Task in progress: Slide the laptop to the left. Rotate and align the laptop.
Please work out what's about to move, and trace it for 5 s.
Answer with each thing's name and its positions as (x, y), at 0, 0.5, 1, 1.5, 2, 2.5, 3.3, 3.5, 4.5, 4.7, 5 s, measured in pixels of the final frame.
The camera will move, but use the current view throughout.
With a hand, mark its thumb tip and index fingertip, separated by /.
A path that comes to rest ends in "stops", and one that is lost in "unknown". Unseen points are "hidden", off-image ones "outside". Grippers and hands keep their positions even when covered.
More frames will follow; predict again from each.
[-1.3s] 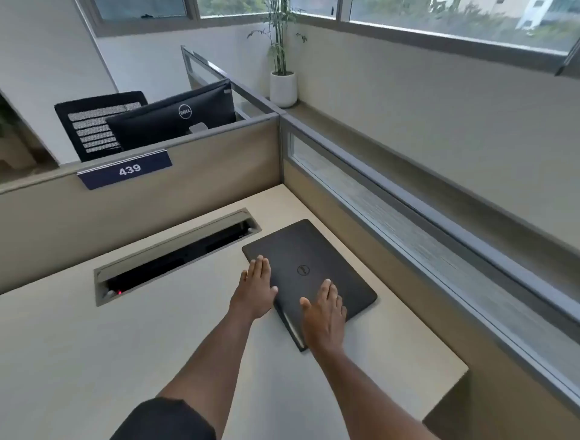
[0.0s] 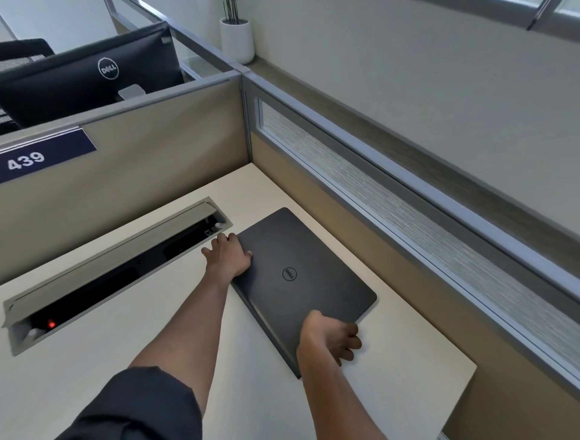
dark gray Dell laptop: (293, 277) (279, 290) (209, 332) (125, 396) (129, 388) (125, 392) (119, 402) (129, 389) (134, 385) (130, 389) (124, 386)
left hand: (249, 253)/(231, 245) (229, 278)/(203, 271) (143, 372)/(118, 384) outside outside outside outside outside outside outside outside
right hand: (321, 322)/(345, 330) (325, 319)/(345, 321) (272, 320)/(274, 313) (196, 339)/(198, 336) (199, 331)/(205, 321) (202, 350)/(215, 314) (204, 372)/(217, 330) (173, 358)/(177, 326) (122, 341)/(127, 318) (132, 334)/(142, 311) (152, 321)/(169, 309)

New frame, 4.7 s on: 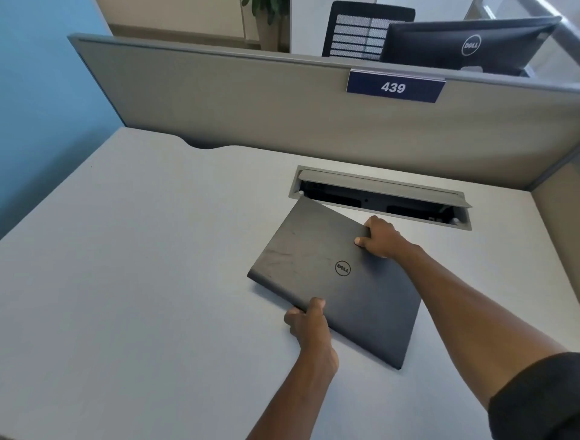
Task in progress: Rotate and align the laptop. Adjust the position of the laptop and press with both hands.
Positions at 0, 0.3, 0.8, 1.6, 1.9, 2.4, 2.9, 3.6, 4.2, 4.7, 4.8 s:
left hand: (323, 303)/(308, 306) (316, 270)/(301, 270) (330, 219)/(329, 214) (363, 227)/(363, 231) (362, 226)/(364, 230) (361, 236)/(361, 220) (333, 282)/(327, 253) (275, 312)/(260, 281) (271, 312)/(257, 278) (274, 317)/(257, 280) (272, 319)/(257, 281)
right hand: (357, 241)/(369, 232) (381, 244)/(394, 247) (382, 293)/(384, 297) (341, 309)/(339, 315) (341, 307)/(340, 312) (339, 304)/(335, 319) (365, 315)/(358, 338) (415, 337)/(416, 327) (421, 349)/(424, 361) (423, 343)/(419, 352) (423, 342)/(418, 349)

